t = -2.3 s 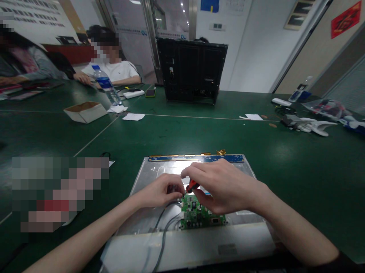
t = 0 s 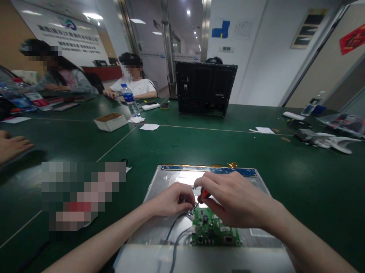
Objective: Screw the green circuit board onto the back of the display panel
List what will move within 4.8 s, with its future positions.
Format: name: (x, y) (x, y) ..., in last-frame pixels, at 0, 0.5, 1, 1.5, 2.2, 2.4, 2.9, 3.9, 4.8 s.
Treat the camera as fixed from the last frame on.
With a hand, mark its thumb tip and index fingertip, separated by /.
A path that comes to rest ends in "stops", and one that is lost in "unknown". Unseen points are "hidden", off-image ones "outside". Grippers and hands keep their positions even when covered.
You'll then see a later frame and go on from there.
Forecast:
left hand: (193, 208)/(193, 208) (195, 207)/(192, 209) (194, 201)/(191, 203) (194, 207)/(191, 208) stops
right hand: (208, 200)/(199, 194) (200, 204)/(201, 194) (204, 198)/(200, 192) (199, 200)/(201, 193) (202, 202)/(201, 193) (207, 199)/(200, 193) (207, 200)/(200, 192) (203, 197)/(201, 188) (207, 197)/(199, 189)

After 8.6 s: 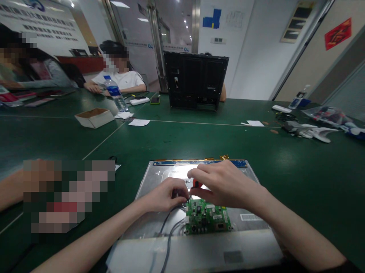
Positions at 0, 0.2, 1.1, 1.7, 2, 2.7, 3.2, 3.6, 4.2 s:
right hand: (192, 191)/(193, 183) (198, 192)/(193, 185) (197, 189)/(193, 182) (197, 190)/(194, 183) (198, 188)/(193, 181) (200, 191)/(193, 184) (203, 189)/(195, 181) (197, 190)/(198, 182) (201, 193)/(194, 185)

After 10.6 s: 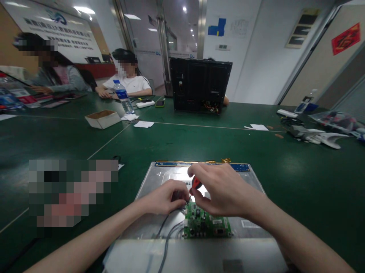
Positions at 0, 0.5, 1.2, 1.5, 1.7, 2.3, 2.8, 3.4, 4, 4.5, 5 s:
right hand: (195, 190)/(191, 182) (191, 189)/(193, 182) (187, 193)/(194, 185) (191, 192)/(193, 186) (187, 194)/(193, 188) (193, 192)/(193, 187) (193, 191)/(193, 186) (192, 194)/(193, 186) (197, 188)/(194, 184) stops

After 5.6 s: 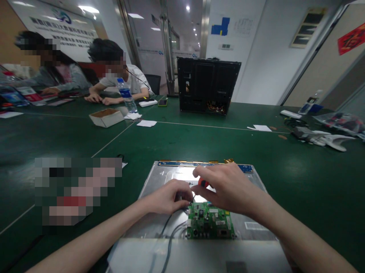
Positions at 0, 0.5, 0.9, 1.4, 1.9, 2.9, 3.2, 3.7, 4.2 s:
right hand: (198, 189)/(198, 183) (195, 195)/(194, 181) (194, 192)/(194, 178) (196, 188)/(194, 178) (196, 190)/(193, 179) stops

